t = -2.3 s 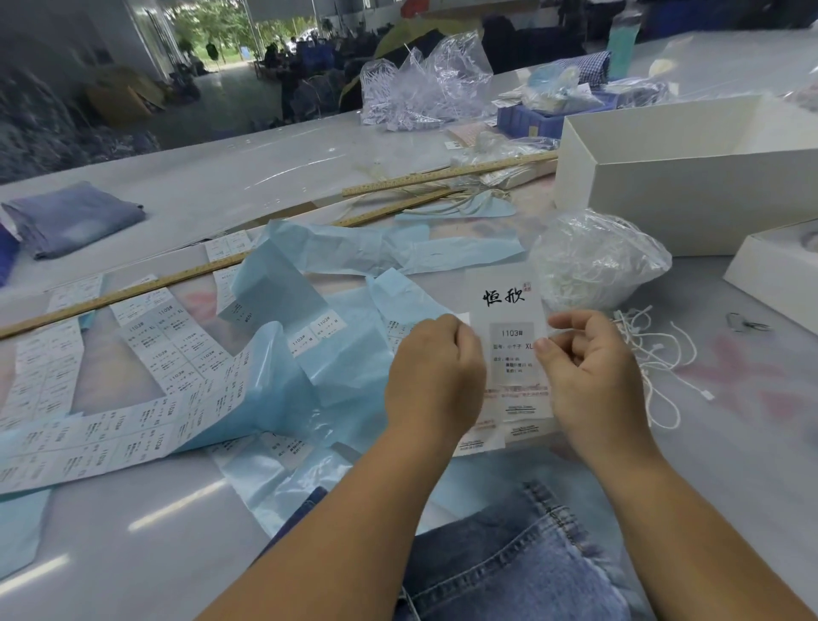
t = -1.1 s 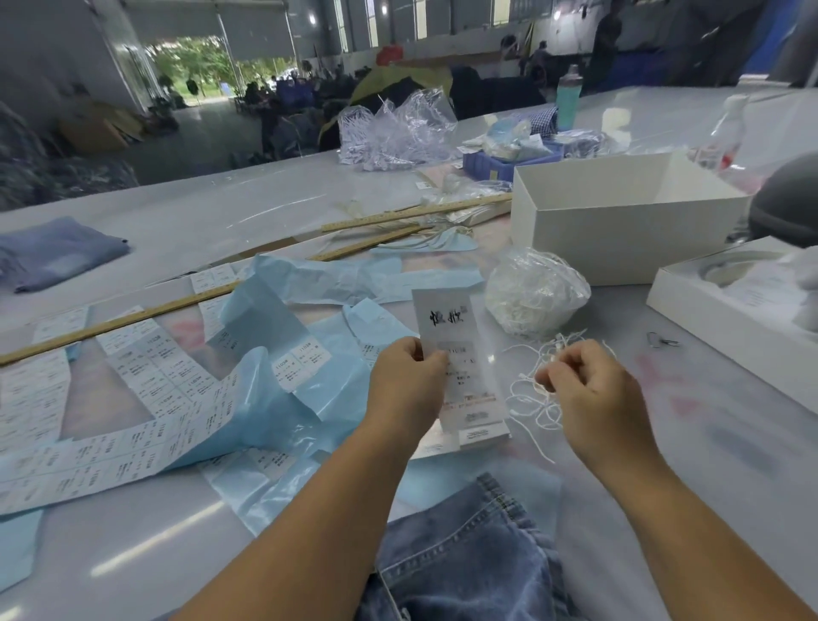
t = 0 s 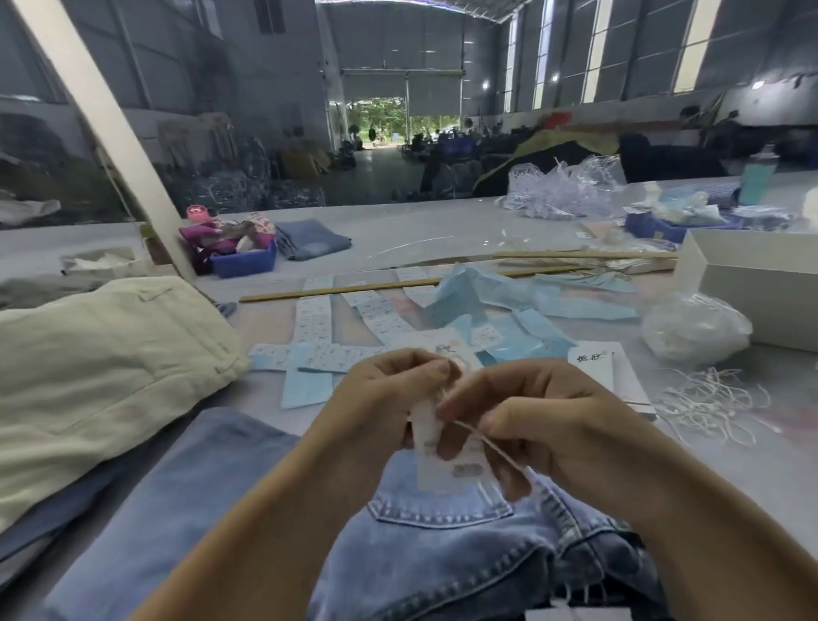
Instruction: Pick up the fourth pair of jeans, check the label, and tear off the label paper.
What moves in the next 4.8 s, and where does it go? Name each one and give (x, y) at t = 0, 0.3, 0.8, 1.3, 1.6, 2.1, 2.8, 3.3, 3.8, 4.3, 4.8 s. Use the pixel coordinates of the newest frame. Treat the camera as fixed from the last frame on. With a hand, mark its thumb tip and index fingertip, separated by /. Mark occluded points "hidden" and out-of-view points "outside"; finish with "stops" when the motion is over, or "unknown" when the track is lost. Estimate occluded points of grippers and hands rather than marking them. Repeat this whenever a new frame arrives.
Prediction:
white paper hang tag: (437, 416) (416, 423) (489, 430) (456, 446) (423, 453) (553, 477) (582, 570) (588, 572) (599, 583) (630, 604) (639, 608)
white tag string: (488, 443) (490, 486) (570, 431) (506, 442) (488, 428) (616, 452) (642, 508) (642, 520) (647, 470) (645, 478) (642, 481)
light blue jeans: (383, 531) (383, 531) (383, 531) (397, 563) (386, 551) (406, 572) (414, 495) stops
left hand: (457, 374)/(462, 387) (406, 396)/(419, 408) (484, 396)/(489, 418) (446, 445)/(456, 421) (419, 439)/(433, 428) (559, 466)/(561, 402) (596, 474)/(597, 458) (614, 477)/(613, 445) (616, 482)/(612, 469) (595, 511)/(648, 500) (596, 478)/(606, 489)
right hand: (484, 431)/(446, 435) (497, 478)/(451, 475) (580, 419)/(562, 408) (504, 460)/(513, 496) (491, 435)/(504, 474) (583, 390)/(563, 435) (609, 438)/(608, 453) (619, 457)/(601, 444) (598, 465)/(611, 446) (605, 485)/(615, 454) (590, 486)/(616, 459)

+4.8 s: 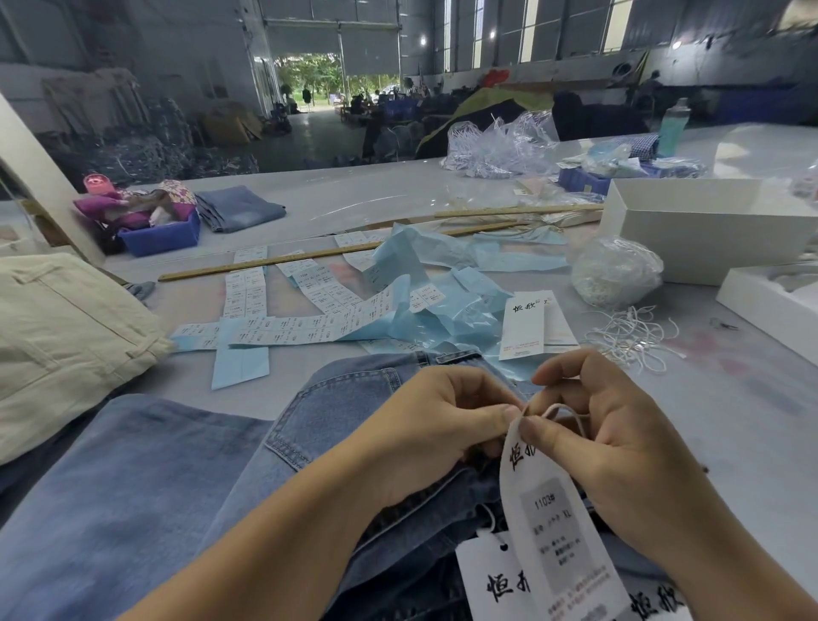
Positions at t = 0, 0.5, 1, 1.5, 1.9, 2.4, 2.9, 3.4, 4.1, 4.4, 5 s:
white paper hang tag: (555, 525) (636, 541) (619, 553) (597, 548) (573, 527) (572, 516) (608, 510) (620, 508) (578, 505) (586, 502) (582, 509)
white tag string: (557, 410) (525, 411) (537, 431) hidden hidden hidden hidden (553, 384) (561, 381) (568, 399) (532, 406)
light blue jeans: (313, 448) (313, 448) (329, 457) (333, 417) (338, 419) (344, 404) (348, 410) (352, 429) stops
left hand: (518, 413)/(526, 422) (517, 391)/(525, 405) (540, 434)/(531, 438) (512, 408)/(520, 414) (529, 396)/(552, 394) (532, 400)/(553, 407) (512, 379)/(508, 399) (516, 312)/(512, 341) (572, 369)/(559, 390) (571, 388)/(565, 399) (530, 385)/(526, 405)
right hand: (511, 421)/(531, 391) (512, 420)/(521, 434) (532, 432)/(542, 458) (534, 416)/(536, 436) (526, 416)/(533, 430) (529, 420)/(529, 419) (537, 417)/(536, 418) (601, 448)/(586, 434) (563, 397)/(553, 380) (568, 387)/(557, 385) (558, 412)/(538, 404)

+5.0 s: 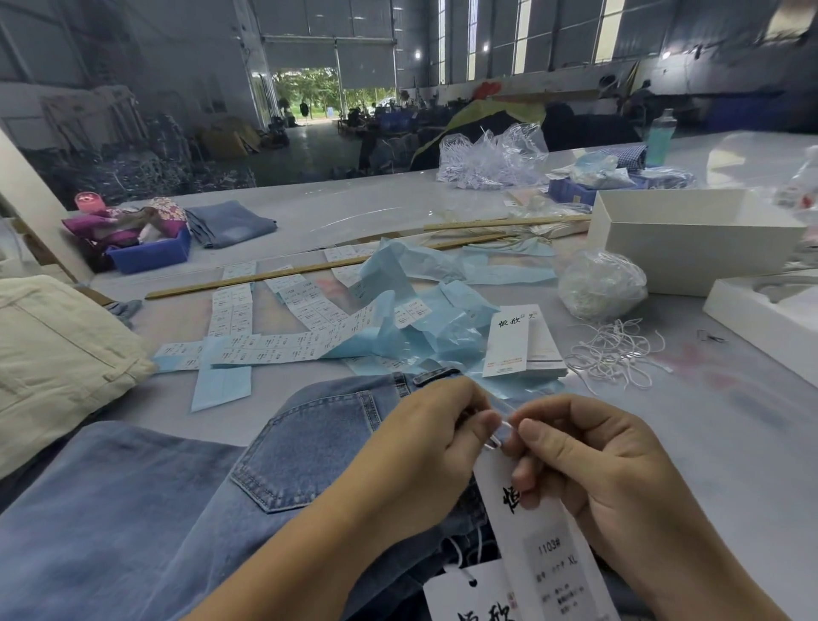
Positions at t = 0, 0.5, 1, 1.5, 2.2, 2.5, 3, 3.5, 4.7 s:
white tag string: (498, 435) (480, 431) (488, 413) (478, 416) (460, 410) (483, 424) (501, 426) (500, 432) (498, 441)
left hand: (499, 412)/(494, 433) (477, 366)/(465, 407) (471, 409)/(504, 394) (485, 379)/(479, 378) (443, 367)/(462, 351) (466, 408)/(510, 395) (503, 423)/(504, 395) (501, 429)/(502, 397) (498, 440)/(500, 405)
right hand: (522, 444)/(503, 434) (512, 442)/(490, 426) (503, 437)/(490, 411) (503, 428)/(494, 411) (490, 434)/(485, 419) (498, 429)/(492, 415) (508, 430)/(506, 397) (506, 433)/(509, 398) (501, 434)/(504, 417)

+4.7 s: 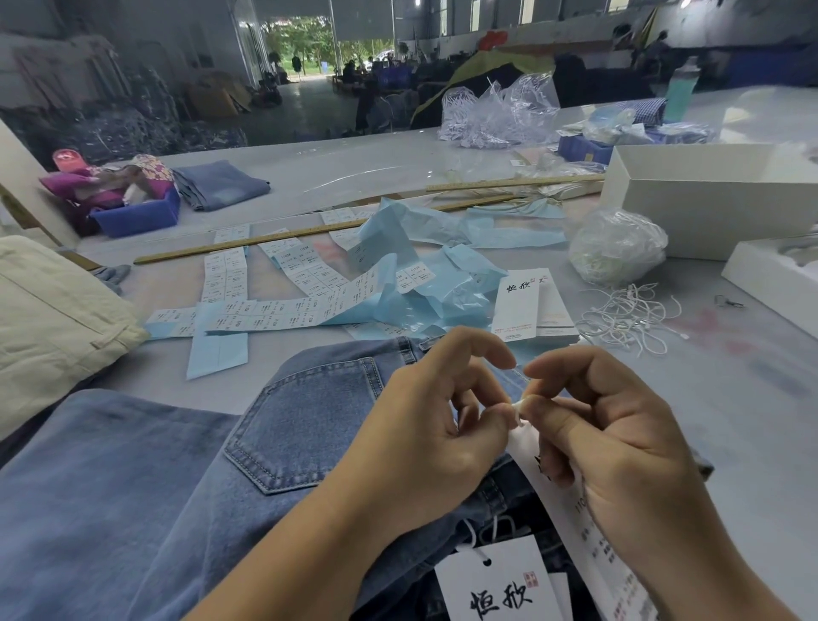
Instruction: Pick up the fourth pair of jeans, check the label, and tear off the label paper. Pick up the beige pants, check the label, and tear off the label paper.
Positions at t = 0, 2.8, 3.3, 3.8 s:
beige pants: (54, 327) outside (123, 377) (337, 408)
left hand: (517, 411)/(522, 373) outside unknown
right hand: (519, 405)/(525, 386) outside unknown

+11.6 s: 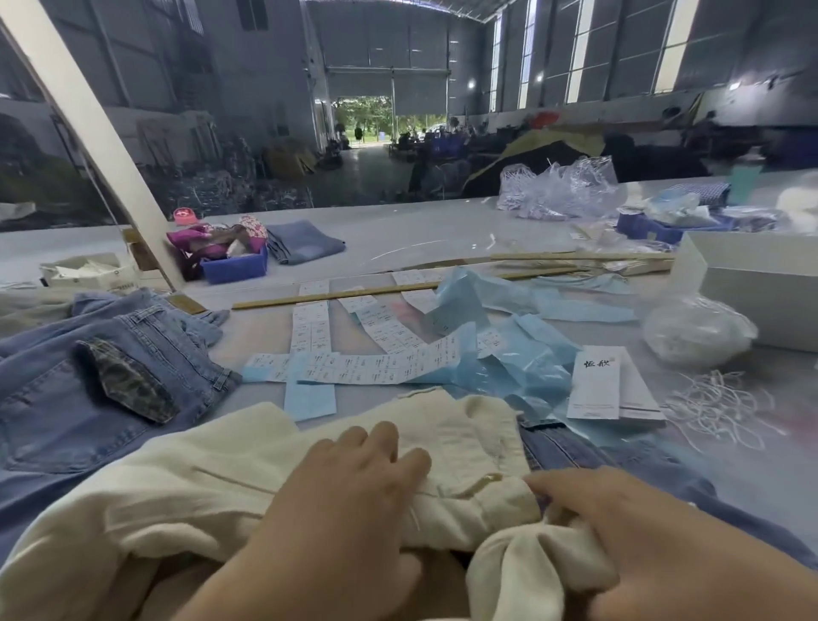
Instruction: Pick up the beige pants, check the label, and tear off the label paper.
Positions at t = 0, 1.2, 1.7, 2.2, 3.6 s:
beige pants: (294, 493) (395, 487) (437, 459) (418, 496) (334, 539)
left hand: (439, 539)/(444, 462) (622, 557)/(539, 496) (649, 455)/(548, 464) (465, 511)/(454, 493) (427, 451)/(445, 446)
right hand: (508, 544)/(470, 465) (629, 512)/(590, 507) (557, 459)/(568, 432) (529, 484)/(545, 401) (421, 498)/(465, 516)

